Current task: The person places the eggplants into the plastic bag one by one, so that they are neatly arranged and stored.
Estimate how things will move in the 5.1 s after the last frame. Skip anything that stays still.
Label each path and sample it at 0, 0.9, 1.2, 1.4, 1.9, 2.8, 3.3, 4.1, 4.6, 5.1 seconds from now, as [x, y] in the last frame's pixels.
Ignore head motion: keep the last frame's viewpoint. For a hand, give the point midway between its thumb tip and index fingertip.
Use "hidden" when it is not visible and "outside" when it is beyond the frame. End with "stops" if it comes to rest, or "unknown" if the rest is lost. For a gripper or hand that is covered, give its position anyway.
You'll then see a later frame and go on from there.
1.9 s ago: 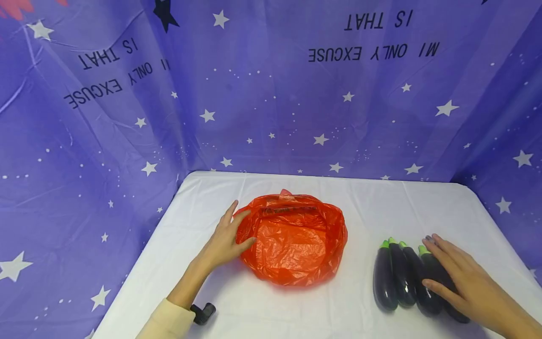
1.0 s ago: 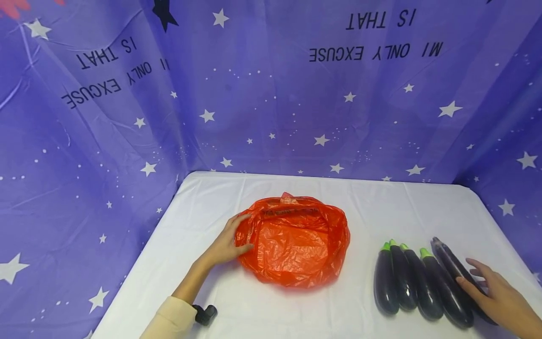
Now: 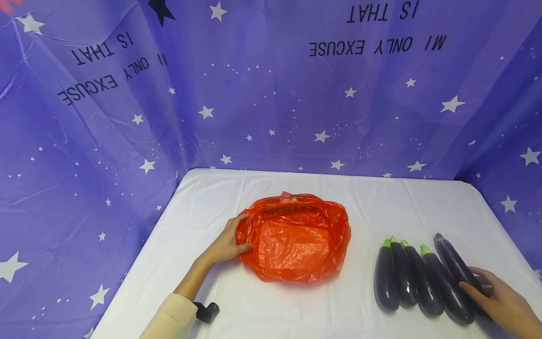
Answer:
slim eggplant with grayish stem: [463, 274] [467, 273] [463, 264] [452, 255] [435, 240] [416, 234] [408, 231] [390, 230] [377, 229] [353, 230]
right hand: [465, 278] [472, 278] [469, 268] [457, 260] [438, 244] [417, 237] [411, 234] [391, 233] [377, 232] [352, 234]

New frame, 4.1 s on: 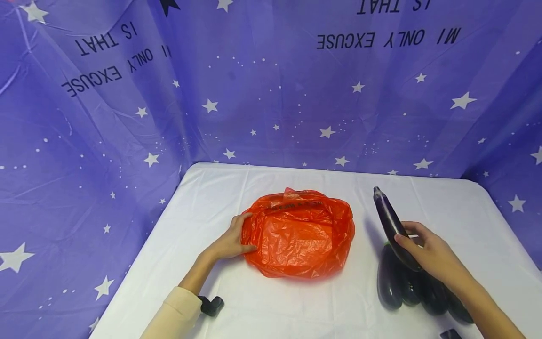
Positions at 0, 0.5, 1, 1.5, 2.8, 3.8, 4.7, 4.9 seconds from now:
slim eggplant with grayish stem: [395, 229] [382, 227] [357, 228] [343, 231] [292, 232] [274, 237] stops
right hand: [396, 232] [382, 230] [357, 231] [343, 233] [292, 236] [273, 240] stops

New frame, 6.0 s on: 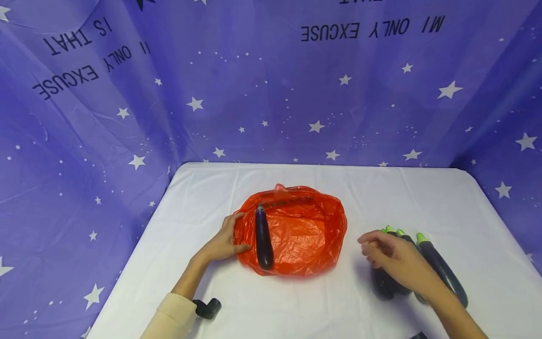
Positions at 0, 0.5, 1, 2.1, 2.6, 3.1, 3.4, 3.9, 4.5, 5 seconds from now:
eggplant with green stem: [442, 269] [442, 269] [442, 269] [442, 272] [444, 270] [445, 265] [440, 259] [425, 257] [397, 249] [370, 243]
right hand: [361, 247] [464, 249] [452, 264] [445, 269] [450, 268] [454, 262] [447, 258] [429, 253] [399, 246] [371, 240]

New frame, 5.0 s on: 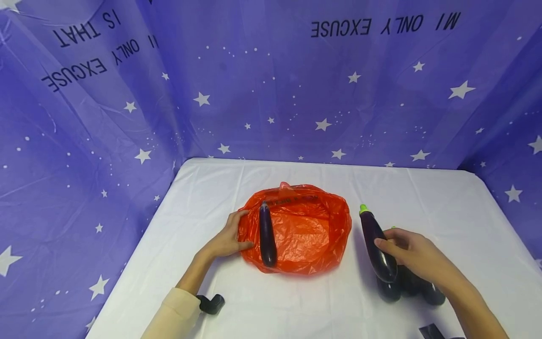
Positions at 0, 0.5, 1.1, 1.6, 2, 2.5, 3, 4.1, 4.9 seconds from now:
eggplant with green stem: [377, 244] [356, 240] [328, 237] [316, 236] [299, 234] [288, 232] [284, 237] stops
right hand: [376, 241] [354, 240] [327, 238] [316, 238] [299, 238] [287, 234] [283, 240] [281, 237] [315, 238]

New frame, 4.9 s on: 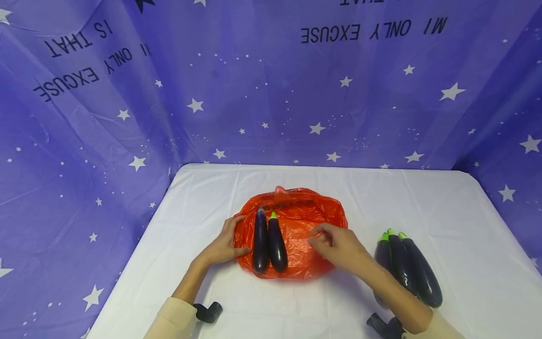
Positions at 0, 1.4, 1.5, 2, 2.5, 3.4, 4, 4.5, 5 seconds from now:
eggplant with green stem: [423, 269] [420, 269] [420, 269] [426, 266] [418, 255] [371, 238] [331, 235] [303, 235] [295, 235]
right hand: [310, 242] [429, 272] [429, 272] [436, 269] [427, 258] [376, 239] [333, 237] [305, 240] [297, 240]

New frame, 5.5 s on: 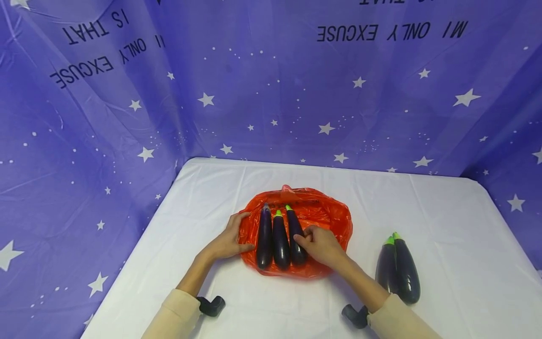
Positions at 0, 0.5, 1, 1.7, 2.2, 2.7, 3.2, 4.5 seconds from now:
right hand: [298, 240] [295, 242] [294, 242] [298, 239] [317, 233] [377, 239] [414, 265] [410, 268]

